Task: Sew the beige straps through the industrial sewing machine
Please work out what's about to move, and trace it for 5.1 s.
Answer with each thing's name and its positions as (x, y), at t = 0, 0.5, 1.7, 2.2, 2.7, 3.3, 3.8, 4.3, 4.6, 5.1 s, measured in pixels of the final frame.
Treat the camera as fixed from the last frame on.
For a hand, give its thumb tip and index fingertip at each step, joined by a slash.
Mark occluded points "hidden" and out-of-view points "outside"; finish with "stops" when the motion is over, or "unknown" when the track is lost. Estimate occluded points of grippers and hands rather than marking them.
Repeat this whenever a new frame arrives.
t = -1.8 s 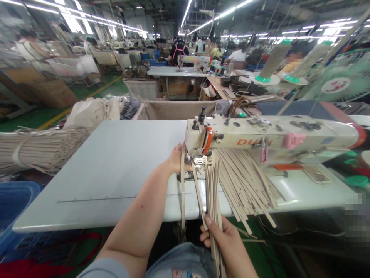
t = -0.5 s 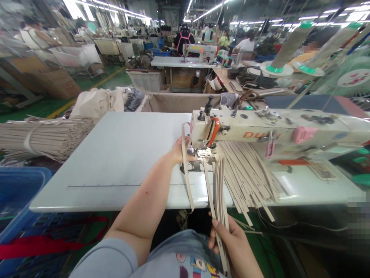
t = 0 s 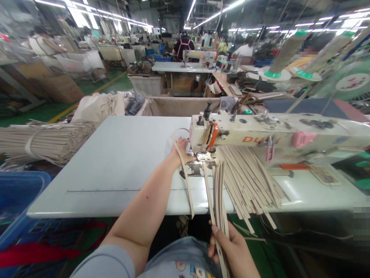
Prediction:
bunch of beige straps: (220, 208) (220, 206) (217, 203) (217, 202) (227, 195) (232, 183) (225, 182) (238, 188) (245, 201) (224, 208)
long beige strap: (186, 176) (178, 179) (177, 181) (179, 181) (181, 181) (186, 177) (178, 182) (181, 182) stops
single beige strap: (208, 193) (206, 194) (203, 191) (202, 188) (199, 187) (198, 172) hidden hidden hidden hidden
left hand: (193, 158)/(191, 142) (184, 145)/(192, 143) (196, 148)/(198, 143) unknown
right hand: (211, 220)/(208, 224) (214, 221)/(212, 228) (207, 210)/(206, 223) (208, 209)/(206, 219) (222, 209)/(220, 212) (235, 195)/(244, 187) (237, 197)/(236, 195) (243, 200)/(244, 205) (240, 202)/(239, 207) (220, 220)/(214, 222)

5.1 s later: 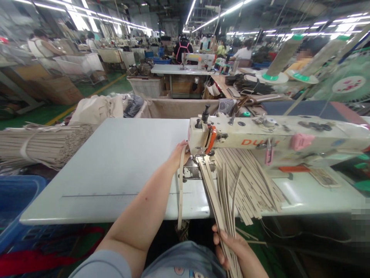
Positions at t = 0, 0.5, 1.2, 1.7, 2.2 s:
bunch of beige straps: (223, 212) (215, 217) (212, 210) (211, 208) (214, 213)
right hand: (219, 225)/(213, 227) (211, 242)/(211, 248) (208, 231)/(205, 242) (207, 230)/(205, 237) (208, 233)/(206, 238)

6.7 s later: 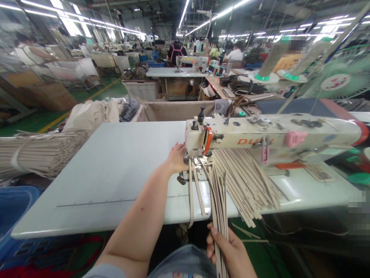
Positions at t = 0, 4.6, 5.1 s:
right hand: (210, 224)/(207, 227) (215, 220)/(210, 219) (207, 225)/(212, 236)

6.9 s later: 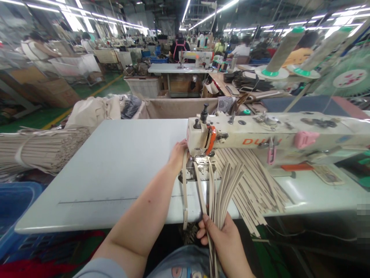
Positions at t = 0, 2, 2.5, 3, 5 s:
bunch of beige straps: (217, 208) (221, 214) (220, 216) (225, 216) (220, 209)
right hand: (201, 210)/(206, 216) (208, 214)/(208, 223) (208, 223)/(206, 229) (209, 224)/(208, 224) (202, 208)/(206, 214)

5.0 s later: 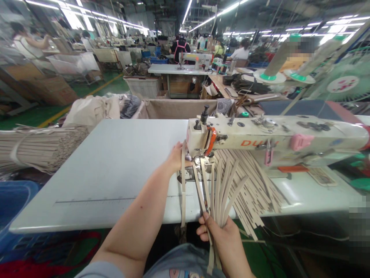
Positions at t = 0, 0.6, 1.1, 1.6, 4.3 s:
bunch of beige straps: (219, 208) (221, 213) (221, 217) (222, 218) (219, 214)
right hand: (201, 208)/(204, 214) (206, 213)/(208, 219) (205, 227)/(208, 228) (207, 220)/(209, 229) (208, 222)/(204, 231)

